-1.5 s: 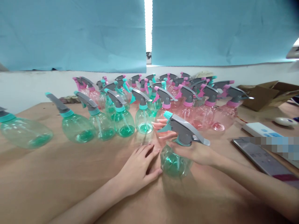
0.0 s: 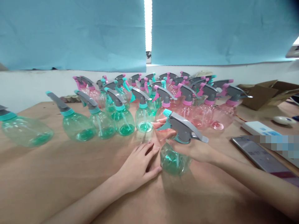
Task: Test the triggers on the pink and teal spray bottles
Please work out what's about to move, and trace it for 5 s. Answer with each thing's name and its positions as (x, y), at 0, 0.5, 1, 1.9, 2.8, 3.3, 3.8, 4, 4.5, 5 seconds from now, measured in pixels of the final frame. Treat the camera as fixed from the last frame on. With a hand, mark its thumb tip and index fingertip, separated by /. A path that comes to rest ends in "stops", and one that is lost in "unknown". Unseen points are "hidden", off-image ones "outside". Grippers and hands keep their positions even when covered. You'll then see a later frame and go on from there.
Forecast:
right hand: (167, 143)/(171, 143) (170, 144)/(171, 142) (169, 143)/(167, 140) (172, 142)/(173, 141) (168, 138)/(159, 120) (170, 138)/(160, 120) (171, 140)/(159, 122) (171, 139)/(160, 123) (173, 139)/(164, 131) (173, 137)/(172, 135)

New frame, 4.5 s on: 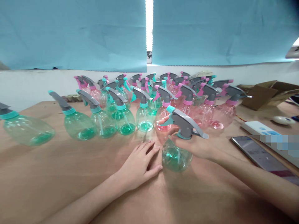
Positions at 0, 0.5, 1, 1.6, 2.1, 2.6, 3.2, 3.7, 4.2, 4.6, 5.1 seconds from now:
teal spray bottle with grey head: (180, 145) (180, 145) (180, 144) (178, 145) (136, 156) (43, 177) (47, 137) (52, 131) (51, 126) stops
teal spray bottle with grey head: (77, 122) (77, 122) (77, 122) (77, 122) (77, 122) (77, 122) (77, 122) (77, 128) (75, 135) (100, 156) (167, 146)
left hand: (161, 168)/(161, 148) (160, 167)/(161, 149) (161, 167)/(161, 148) (164, 171)/(163, 147) (147, 175)/(136, 144) (55, 185)/(44, 165) (48, 141)/(36, 133) (52, 135)/(44, 127) (54, 149)/(49, 137) (107, 177)/(97, 148) (179, 180)/(161, 139)
right hand: (173, 138)/(165, 129) (173, 136)/(173, 133) (170, 137)/(158, 118) (169, 133)/(159, 123) (124, 147)/(115, 137) (12, 203)/(30, 155) (47, 114)/(65, 103) (57, 112)/(69, 110) (50, 119)/(63, 114) (70, 158)/(84, 146) (158, 142)/(152, 128)

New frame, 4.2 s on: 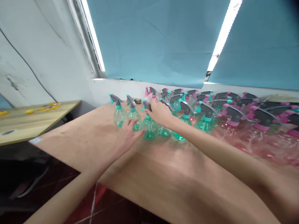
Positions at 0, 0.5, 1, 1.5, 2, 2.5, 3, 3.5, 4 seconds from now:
teal spray bottle with grey head: (149, 124) (171, 144) (235, 158) (247, 163) (253, 163) (249, 163) stops
left hand: (144, 129)/(139, 121) (183, 161)/(174, 137) (260, 195)/(233, 148) (231, 188)/(223, 154) (224, 181)/(220, 156) (220, 174)/(216, 154) (218, 170)/(216, 155) stops
right hand: (147, 109)/(150, 108) (173, 137)/(176, 132) (236, 149)/(230, 135) (248, 151)/(231, 134) (256, 151)/(255, 150) (248, 152)/(237, 141) (246, 151)/(234, 139) (246, 150)/(242, 150) (249, 149)/(242, 147)

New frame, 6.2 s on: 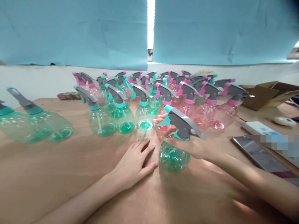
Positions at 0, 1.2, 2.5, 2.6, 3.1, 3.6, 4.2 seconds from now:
right hand: (168, 138)/(164, 137) (169, 138)/(164, 138) (166, 138)/(155, 133) (167, 138)/(156, 134) (168, 137)/(161, 139) (164, 136)/(152, 130) (163, 138)/(155, 125)

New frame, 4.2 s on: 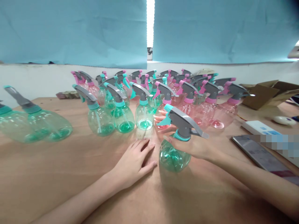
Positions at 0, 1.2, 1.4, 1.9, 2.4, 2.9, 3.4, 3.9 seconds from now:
right hand: (163, 137)/(154, 124) (171, 135)/(168, 142) (170, 137)/(160, 137) (168, 138)/(161, 139) (168, 138)/(161, 140) (169, 137)/(162, 141) (167, 137)/(164, 138) (171, 138)/(162, 132)

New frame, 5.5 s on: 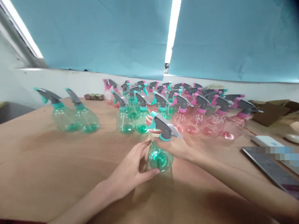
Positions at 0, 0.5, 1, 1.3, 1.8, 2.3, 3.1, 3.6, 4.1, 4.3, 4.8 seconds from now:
teal spray bottle with grey head: (161, 148) (106, 145) (102, 124) (104, 121) (104, 116) stops
pale teal spray bottle with grey head: (125, 117) (125, 117) (125, 117) (123, 119) (122, 123) (137, 144) (190, 148) (197, 151) (201, 153) (198, 148) (198, 147)
left hand: (157, 169)/(153, 142) (111, 151)/(104, 137) (105, 128)/(98, 119) (105, 124)/(98, 118) (105, 125)/(96, 114) (141, 160)/(134, 132) (200, 172)/(188, 139) (180, 170)/(178, 141) (175, 165)/(176, 145) (174, 162)/(173, 145) (172, 159)/(172, 145)
right hand: (154, 139)/(147, 129) (96, 153)/(102, 123) (116, 107)/(119, 96) (119, 105)/(120, 97) (118, 107)/(117, 99) (132, 129)/(133, 119) (195, 140)/(187, 124) (198, 141)/(194, 129) (200, 142)/(200, 136) (198, 139)/(193, 127) (195, 138)/(191, 129)

